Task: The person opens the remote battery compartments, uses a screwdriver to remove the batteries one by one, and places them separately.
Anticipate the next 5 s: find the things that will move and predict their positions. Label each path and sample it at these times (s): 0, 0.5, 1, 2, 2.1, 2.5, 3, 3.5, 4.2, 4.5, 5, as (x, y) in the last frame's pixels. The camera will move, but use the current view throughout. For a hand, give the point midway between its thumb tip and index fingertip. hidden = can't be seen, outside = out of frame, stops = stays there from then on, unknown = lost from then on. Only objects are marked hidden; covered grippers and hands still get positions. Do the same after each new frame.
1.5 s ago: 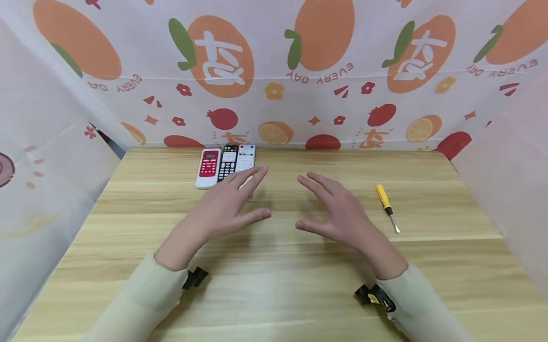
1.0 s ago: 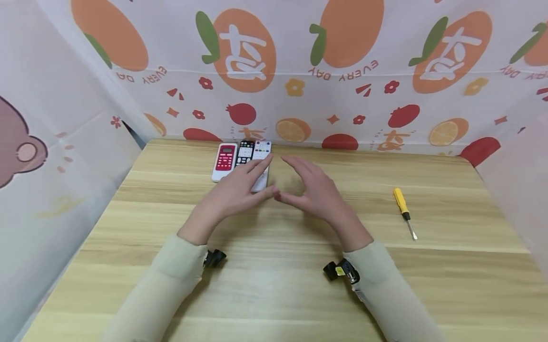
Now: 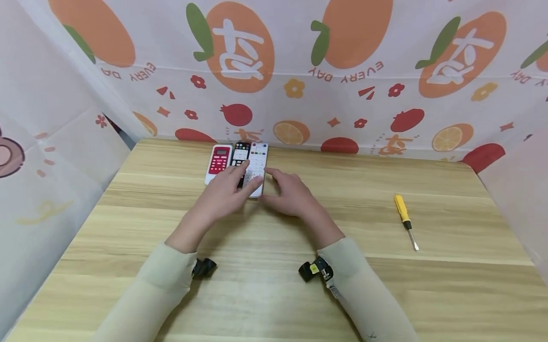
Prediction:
white remote control: (255, 169) (256, 169) (256, 163) (280, 150) (283, 153) (288, 163) (287, 206) (281, 216) (272, 206) stops
white battery cover: hidden hidden hidden (269, 168) (276, 171) (296, 186) hidden hidden hidden hidden hidden
left hand: (240, 169) (247, 177) (246, 172) (243, 157) (250, 159) (263, 172) (265, 202) (273, 212) (264, 205) stops
right hand: (246, 183) (241, 189) (245, 177) (281, 147) (281, 145) (277, 153) (261, 185) (258, 183) (254, 194) (253, 197) (254, 192)

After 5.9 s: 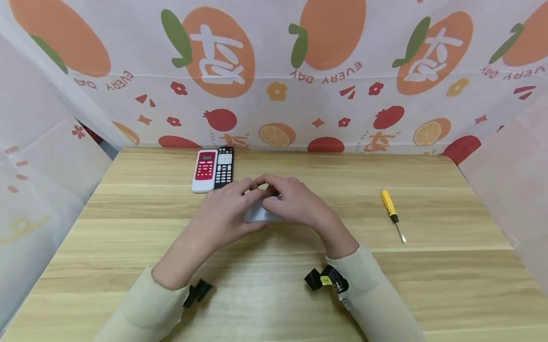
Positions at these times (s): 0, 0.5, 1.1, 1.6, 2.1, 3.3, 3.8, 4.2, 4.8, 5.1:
white remote control: (259, 212) (258, 211) (262, 216) (266, 225) (270, 227) (271, 230) stops
white battery cover: hidden hidden (277, 203) (314, 184) hidden (354, 208) stops
yellow-handled screwdriver: (393, 215) (393, 215) (393, 215) (393, 215) hidden hidden (393, 214) (393, 214) (340, 202) (316, 201)
black and silver battery: hidden hidden (281, 210) (285, 220) (288, 223) stops
black and silver battery: hidden hidden (281, 215) (285, 225) (288, 228) stops
left hand: (253, 210) (251, 212) (255, 217) (260, 228) (263, 230) (262, 233) (263, 232) (261, 232) stops
right hand: (243, 194) (254, 189) (258, 193) (294, 180) (328, 193) (335, 197) (367, 193) (369, 197) (325, 176) (306, 182)

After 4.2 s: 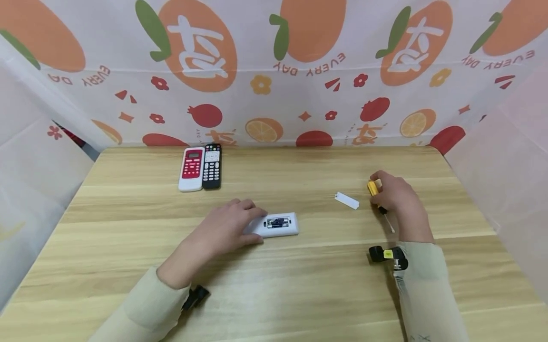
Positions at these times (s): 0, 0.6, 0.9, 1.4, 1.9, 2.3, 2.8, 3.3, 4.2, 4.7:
yellow-handled screwdriver: (380, 205) (325, 193) (300, 193) (291, 199) (293, 225) (290, 209) (297, 216) (293, 221) (288, 232) (292, 224)
black and silver battery: (277, 220) (278, 220) (280, 220) (284, 220) (281, 220) (281, 219) (281, 219) (281, 221) (278, 206) (278, 172)
right hand: (357, 190) (312, 170) (292, 176) (278, 190) (282, 230) (276, 217) (280, 225) (276, 224) (277, 244) (278, 234)

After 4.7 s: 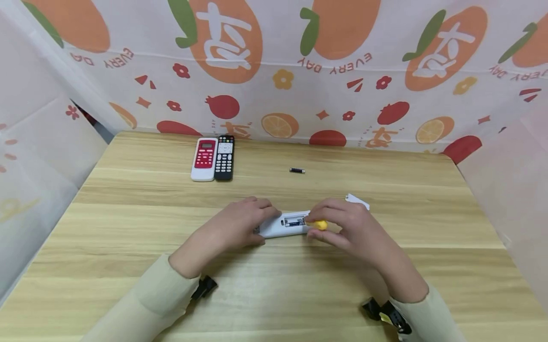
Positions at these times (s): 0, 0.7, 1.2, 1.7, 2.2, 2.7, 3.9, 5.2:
yellow-handled screwdriver: (313, 224) (308, 162) (306, 160) (312, 165) (310, 193) (309, 203) (305, 221) (307, 209)
right hand: (293, 232) (294, 159) (291, 158) (300, 162) (299, 180) (289, 194) (281, 232) (283, 216)

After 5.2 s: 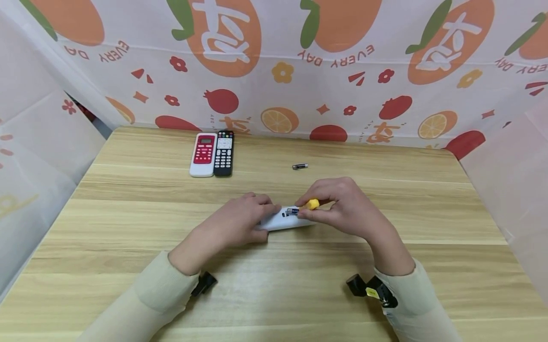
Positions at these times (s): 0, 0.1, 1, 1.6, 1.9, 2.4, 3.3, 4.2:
white remote control: (277, 220) (277, 220) (277, 221) (277, 220) (278, 220) (278, 220) (276, 223) (331, 186)
yellow-handled screwdriver: (307, 206) (307, 205) (308, 205) (313, 201) (315, 198) (317, 194) (351, 192) (415, 223)
black and silver battery: (293, 212) (293, 211) (294, 212) (297, 209) (301, 208) (297, 188) (273, 179) (273, 179)
left hand: (261, 222) (261, 222) (261, 223) (261, 222) (261, 222) (261, 222) (260, 220) (312, 182)
right hand: (283, 214) (283, 213) (285, 212) (289, 208) (291, 202) (294, 197) (333, 182) (389, 190)

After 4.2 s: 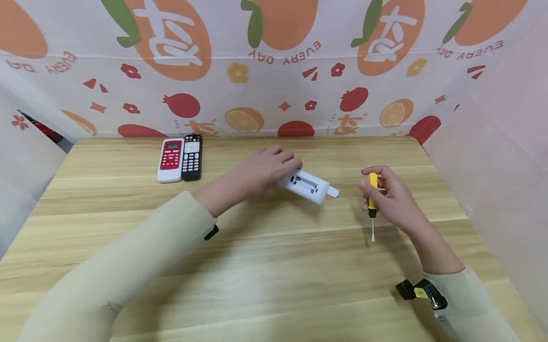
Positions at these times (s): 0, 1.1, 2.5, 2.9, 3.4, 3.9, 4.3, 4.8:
white remote control: (294, 180) (315, 156) stops
yellow-handled screwdriver: (372, 207) (382, 216) (380, 221) (377, 215) (371, 203) (367, 197) stops
left hand: (275, 177) (305, 157) (307, 158) (297, 158) (199, 168) (166, 177) (170, 177) (161, 181)
right hand: (348, 179) (356, 191) (350, 198) (348, 192) (342, 184) stops

